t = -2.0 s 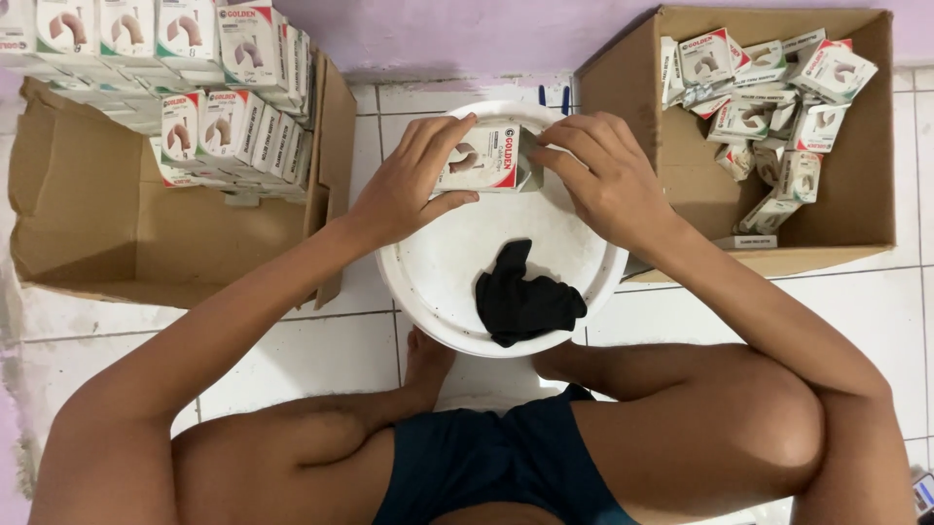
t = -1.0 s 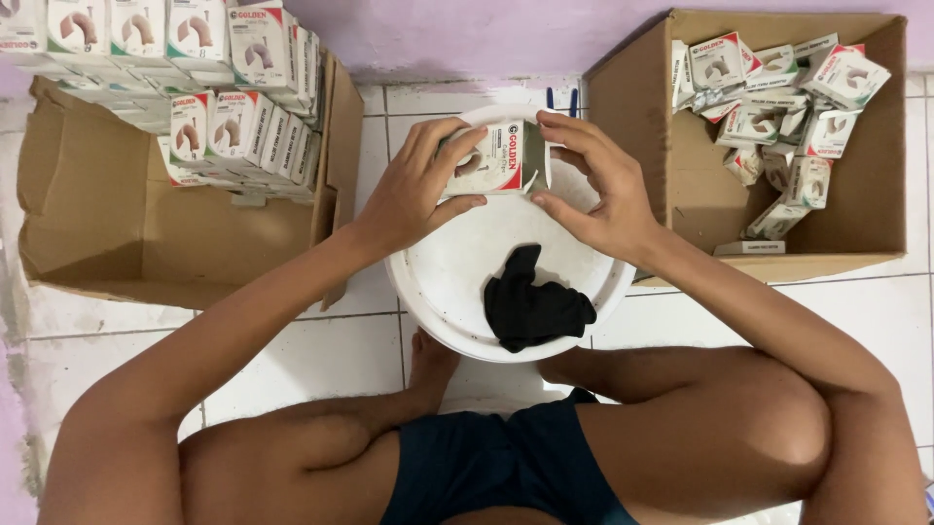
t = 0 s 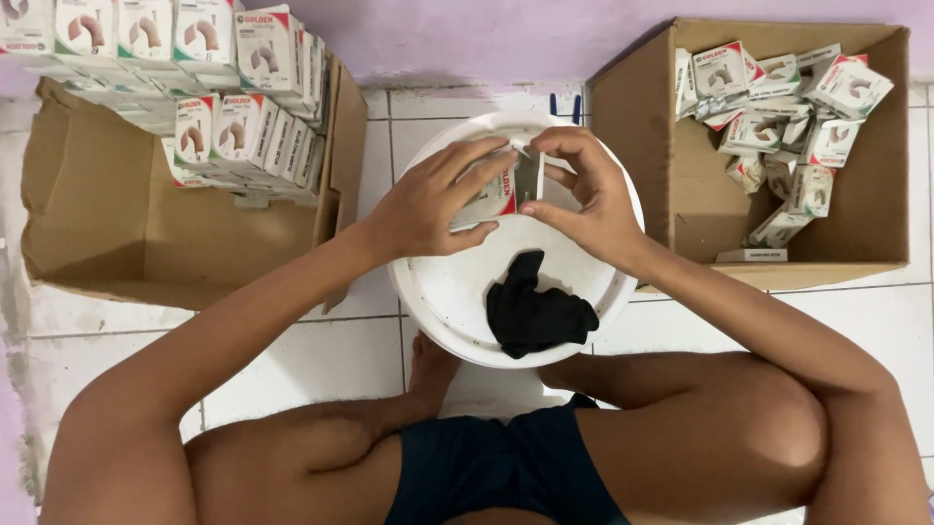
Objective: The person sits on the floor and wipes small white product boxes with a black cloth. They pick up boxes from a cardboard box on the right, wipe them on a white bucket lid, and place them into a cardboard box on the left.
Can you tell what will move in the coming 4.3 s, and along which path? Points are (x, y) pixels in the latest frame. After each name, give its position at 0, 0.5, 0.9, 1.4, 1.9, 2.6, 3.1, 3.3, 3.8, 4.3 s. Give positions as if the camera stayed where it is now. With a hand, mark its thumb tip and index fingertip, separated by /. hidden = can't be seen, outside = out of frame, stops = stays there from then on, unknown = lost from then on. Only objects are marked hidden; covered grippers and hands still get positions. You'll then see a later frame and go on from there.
small white product box: (486, 187) (479, 197) (480, 198) (481, 200) (481, 199) (483, 188) (470, 171) (467, 171) (471, 173) (494, 194)
black cloth: (536, 311) (536, 311) (536, 311) (536, 311) (536, 311) (536, 311) (534, 316) (532, 315) (529, 316) (550, 273)
left hand: (500, 222)/(521, 156) (489, 227)/(501, 171) (490, 229)/(502, 172) (489, 229)/(503, 170) (491, 232)/(505, 169) (491, 223)/(497, 158) (470, 201)/(488, 143) (463, 204)/(478, 149) (456, 176)/(470, 140) (500, 220)/(493, 142)
right hand: (521, 205)/(536, 150) (523, 208)/(515, 169) (510, 220)/(504, 188) (508, 219)/(509, 188) (507, 221)/(510, 181) (516, 232)/(514, 159) (514, 314)/(496, 285) (501, 346)/(498, 289) (500, 304)/(501, 291) (553, 263)/(536, 228)

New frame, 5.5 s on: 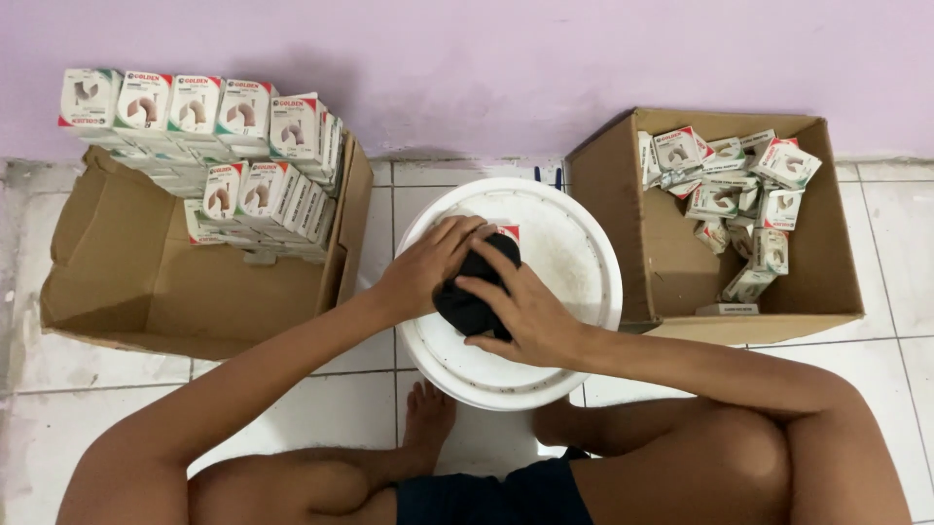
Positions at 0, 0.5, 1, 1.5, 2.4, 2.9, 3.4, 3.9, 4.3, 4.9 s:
black cloth: (479, 289) (492, 282) (503, 276) (518, 290) (524, 266) (510, 292) (510, 262) (492, 295) (492, 291) (496, 281)
left hand: (486, 295)/(491, 233) (479, 302)/(486, 220) (475, 303)/(486, 210) (481, 296)/(505, 211) (482, 308)/(500, 221) (476, 312)/(497, 219) (481, 311)/(498, 216) (477, 317)/(500, 214) (485, 311)/(496, 215) (490, 315)/(490, 214)
right hand: (464, 338)/(458, 276) (509, 299)/(489, 288) (503, 336)/(490, 281) (513, 351)/(490, 262) (547, 295)/(514, 274) (537, 322)/(501, 297) (529, 290)/(500, 264) (517, 334)/(479, 305) (510, 322)/(474, 301) (514, 309)/(477, 289)

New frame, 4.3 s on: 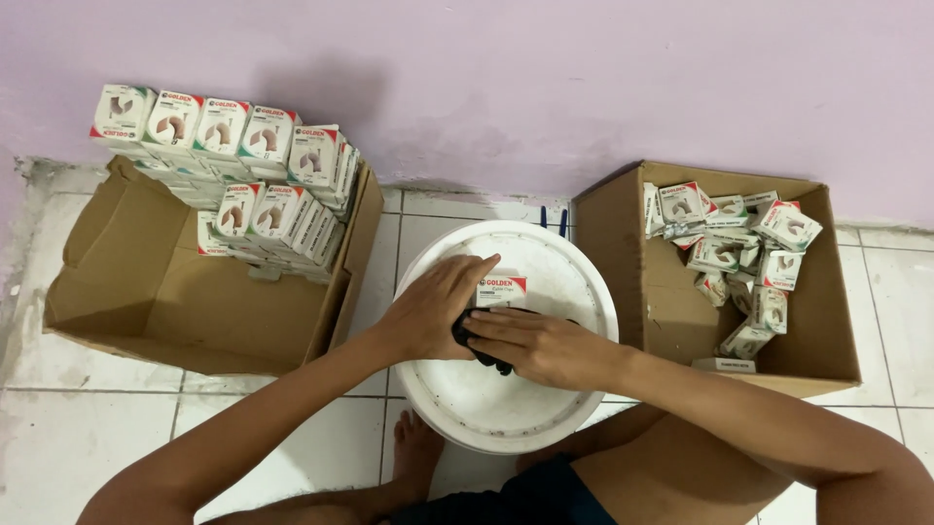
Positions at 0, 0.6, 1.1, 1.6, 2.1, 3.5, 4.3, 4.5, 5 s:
small white product box: (499, 306) (497, 306) (497, 307) (495, 313) (497, 312) (500, 311) (484, 302) (482, 292) (470, 289)
black cloth: (489, 335) (493, 326) (491, 337) (509, 314) (508, 314) (515, 291) (533, 300) (540, 300) (527, 293)
left hand: (481, 352)/(499, 259) (485, 356)/(493, 257) (482, 352)/(492, 258) (485, 355)/(492, 259) (485, 354)/(494, 258) (484, 355)/(493, 256) (487, 340)/(500, 305) (477, 309)/(501, 275) (481, 315)/(490, 266)
right hand: (505, 369)/(471, 343) (510, 356)/(474, 331) (501, 365)/(465, 349) (522, 322)/(484, 307) (517, 341)/(478, 322) (543, 311)/(511, 280) (548, 285)/(517, 254) (555, 272)/(527, 245) (552, 292)/(515, 256)

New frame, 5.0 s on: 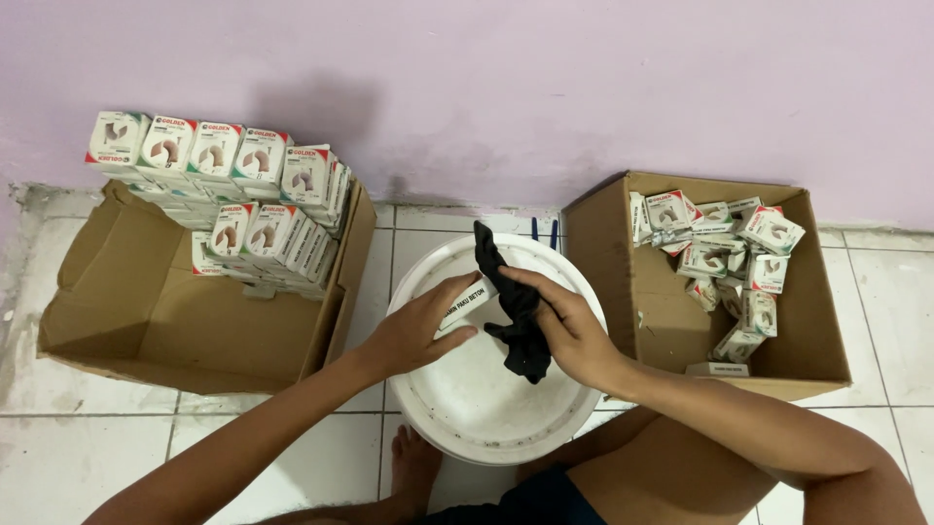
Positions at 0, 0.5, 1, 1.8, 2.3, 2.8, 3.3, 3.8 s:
small white product box: (461, 303) (469, 299) (465, 298) (459, 291) (489, 295) (492, 279) (500, 287) (492, 314)
black cloth: (517, 306) (523, 306) (517, 302) (499, 273) (543, 292) (547, 303) (550, 315) (563, 332)
left hand: (473, 328)/(481, 280) (465, 314)/(474, 280) (470, 318)/(472, 275) (452, 305)/(449, 266) (477, 322)/(478, 288) (477, 294)/(501, 249) (490, 286)/(507, 273) (487, 326)/(498, 296)
right hand: (541, 304)/(503, 270) (537, 293)/(507, 262) (530, 297)/(504, 263) (496, 270)/(482, 246) (515, 247)/(506, 247) (526, 265)/(522, 266) (531, 287)/(519, 273) (537, 314)/(521, 304)

